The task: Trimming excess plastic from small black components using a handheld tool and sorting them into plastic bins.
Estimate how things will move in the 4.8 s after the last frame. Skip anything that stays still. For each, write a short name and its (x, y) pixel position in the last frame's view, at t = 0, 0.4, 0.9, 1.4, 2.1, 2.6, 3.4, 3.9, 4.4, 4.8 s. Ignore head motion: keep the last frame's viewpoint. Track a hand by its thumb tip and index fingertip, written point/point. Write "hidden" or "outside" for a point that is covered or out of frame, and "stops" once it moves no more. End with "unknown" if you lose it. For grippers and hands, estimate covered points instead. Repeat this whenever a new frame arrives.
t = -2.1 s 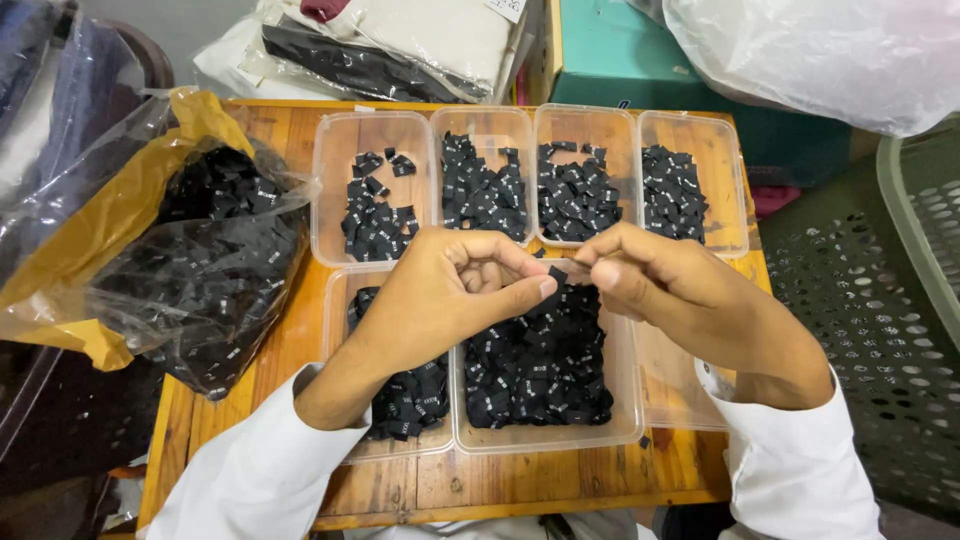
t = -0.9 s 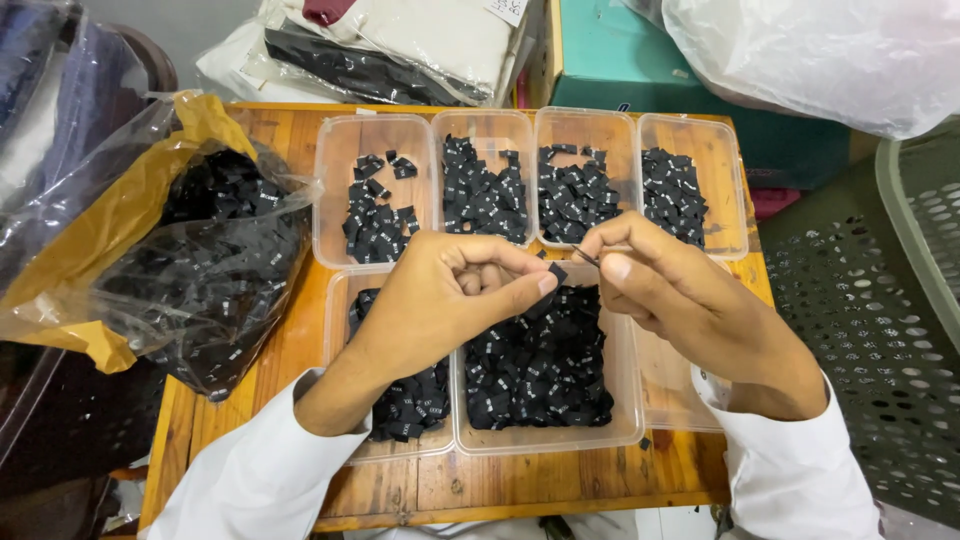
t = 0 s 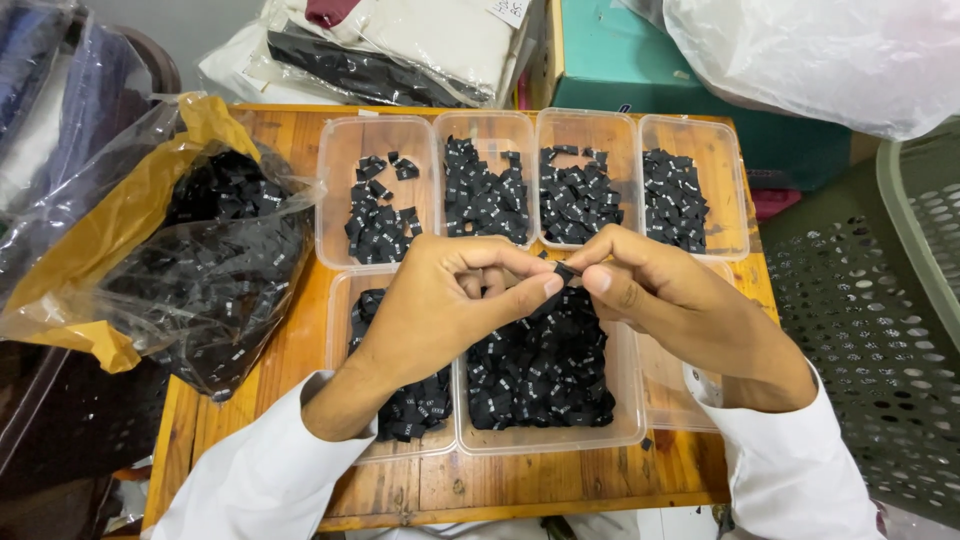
right hand: (592, 275)/(564, 288) (589, 278)/(566, 292) (589, 278)/(567, 292) (586, 277)/(573, 299) (588, 280)/(574, 300) (587, 279)/(576, 301) (594, 280)/(575, 298) (587, 278)/(582, 306) (584, 278)/(583, 305) (604, 269)/(602, 297)

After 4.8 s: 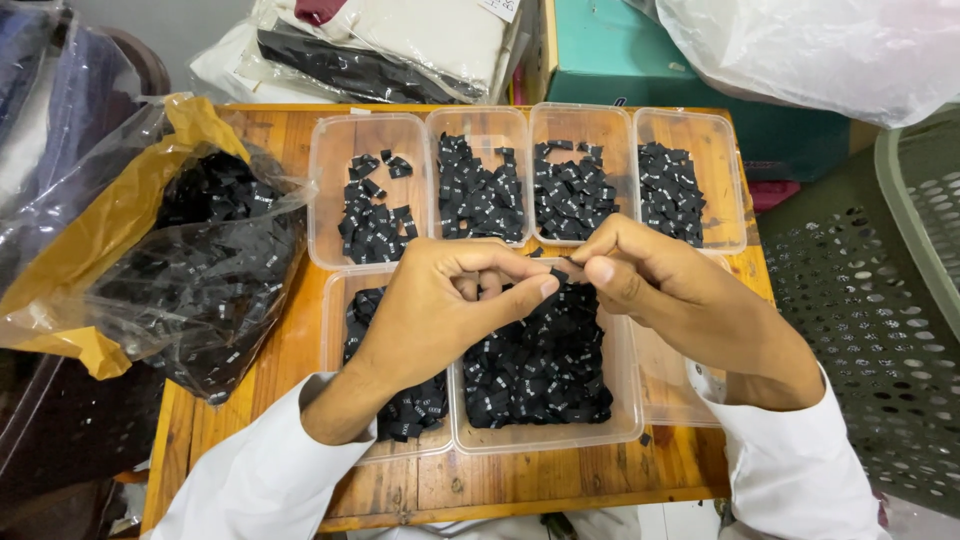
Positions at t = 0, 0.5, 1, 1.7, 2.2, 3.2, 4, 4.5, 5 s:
small black thread snips: (578, 262) (568, 271) (565, 273) (570, 267) (567, 273) (629, 269) (619, 272) (620, 271) (629, 267)
left hand: (549, 287)/(559, 275) (553, 289)/(558, 286) (552, 290)/(558, 286) (550, 285)/(556, 281) (552, 290)/(558, 286) (557, 292)/(563, 285) (554, 294)/(563, 289) stops
right hand: (597, 266)/(596, 295) (582, 275)/(580, 300) (579, 280)/(578, 302) (592, 273)/(570, 286) (583, 279)/(573, 298) (580, 277)/(590, 294) (577, 283)/(589, 301) (580, 279)/(584, 299) (587, 288)/(571, 276)

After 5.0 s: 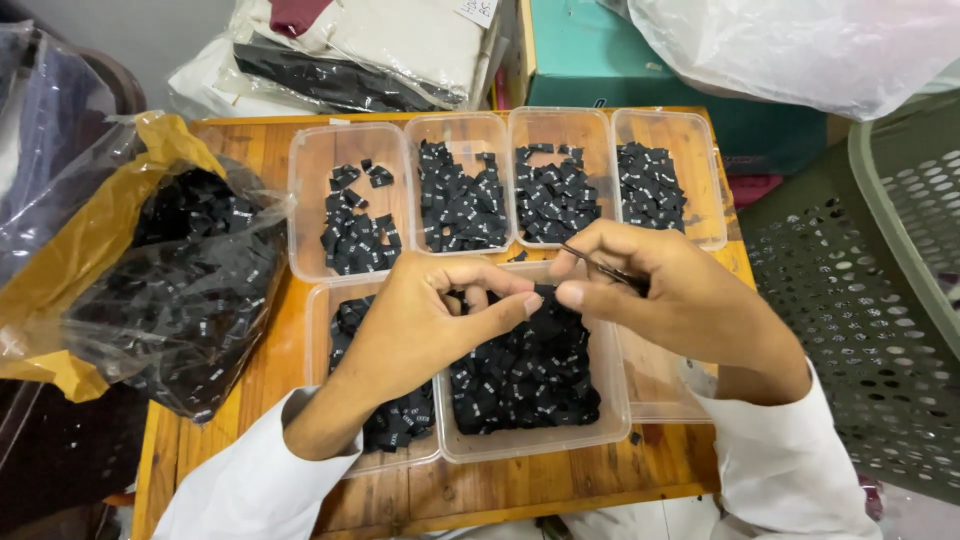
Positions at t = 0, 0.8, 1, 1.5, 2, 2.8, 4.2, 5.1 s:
small black thread snips: (606, 268) (560, 269) (558, 279) stops
right hand: (565, 292)/(550, 280) (587, 270)/(571, 292) (581, 275)/(576, 303) (577, 279)/(573, 309) (572, 283)/(571, 312) (565, 283)/(582, 314) (575, 269)/(593, 302) (566, 280)/(582, 311)

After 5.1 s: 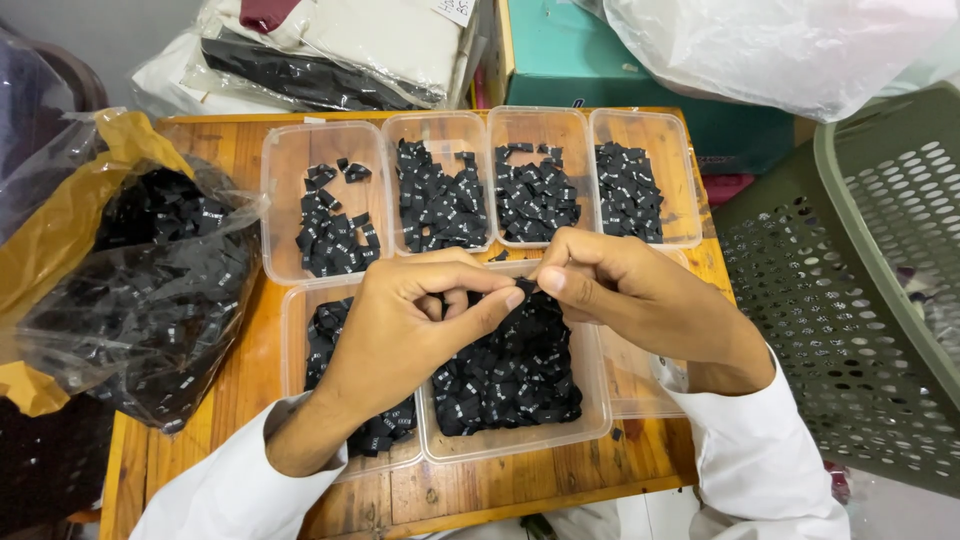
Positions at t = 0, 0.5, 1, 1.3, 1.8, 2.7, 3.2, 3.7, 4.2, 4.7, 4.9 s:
small black thread snips: (533, 279) (589, 265) (588, 266) (590, 266) (582, 269) (576, 270) (573, 269) (539, 267) (533, 285) stops
left hand: (515, 298)/(522, 292) (511, 295)/(517, 290) (511, 287)/(533, 294) (518, 306)/(530, 305) (513, 291)/(525, 293) (517, 305)/(528, 273) (517, 297)/(521, 288) (516, 300)/(516, 299) stops
right hand: (547, 278)/(563, 309) (556, 280)/(540, 268) (540, 276)/(554, 293) (544, 273)/(555, 293) (539, 277)/(551, 299) (538, 280)/(548, 302) (533, 284)/(543, 301) (562, 272)/(542, 290) (552, 288)/(556, 311) stops

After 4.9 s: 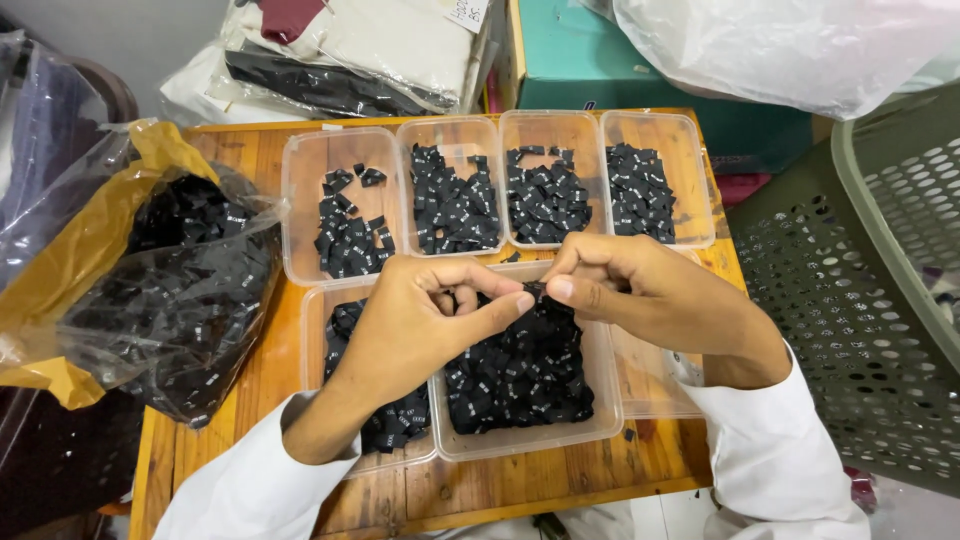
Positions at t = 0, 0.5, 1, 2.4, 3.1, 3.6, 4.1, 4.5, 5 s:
small black thread snips: (540, 285) (538, 282) (541, 285) (538, 285) (541, 273) (599, 265) stops
left hand: (527, 301)/(527, 301) (527, 300)/(524, 303) (526, 301)/(526, 303) (527, 302)/(526, 302) (525, 302)/(527, 297) (519, 288)/(519, 288) (520, 293)/(531, 256) (517, 287)/(502, 274) (516, 292)/(529, 243)
right hand: (554, 286)/(565, 315) (555, 283)/(563, 309) (556, 288)/(566, 313) (552, 288)/(562, 313) (553, 276)/(565, 300) (549, 285)/(540, 279) (547, 278)/(550, 292) (545, 279)/(554, 294) (551, 267)/(532, 269)

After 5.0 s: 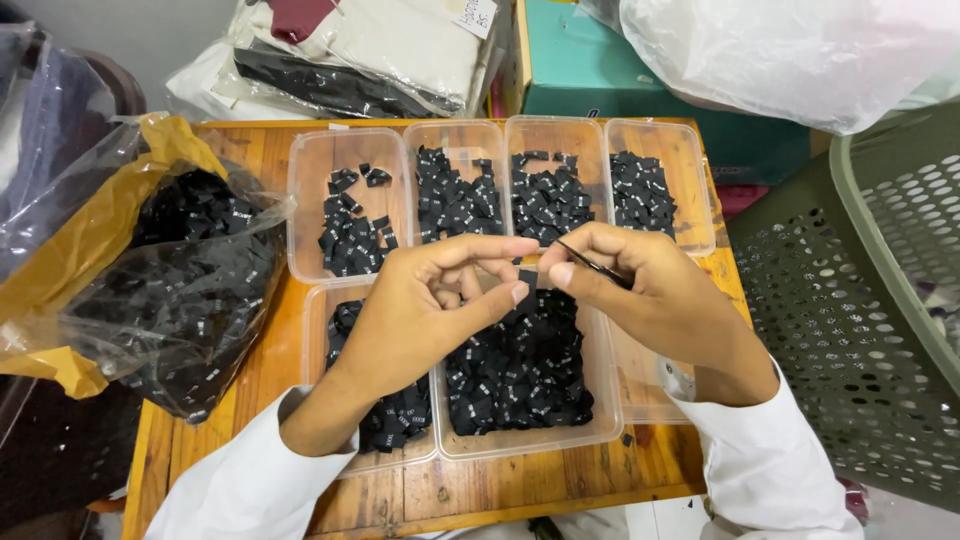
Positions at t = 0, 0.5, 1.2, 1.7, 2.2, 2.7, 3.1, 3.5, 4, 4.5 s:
small black thread snips: (597, 267) (582, 273) (586, 273) (595, 271) (590, 272) (592, 273) (593, 274) (593, 274) (584, 278) (576, 288)
left hand: (522, 293)/(535, 245) (530, 302)/(535, 256) (522, 283)/(527, 282) (520, 288)/(524, 283) (520, 282)/(532, 281) (521, 290)/(523, 290) (529, 303)/(536, 303) (531, 309)/(535, 313) (511, 312)/(518, 301) (494, 321)/(510, 305)
right hand: (556, 270)/(537, 272) (542, 287)/(550, 297) (544, 281)/(552, 295) (553, 270)/(540, 281) (548, 274)/(545, 290) (585, 250)/(551, 248) (549, 291)/(554, 307) (550, 282)/(552, 299) (546, 299)/(551, 307) (544, 308)/(543, 308)

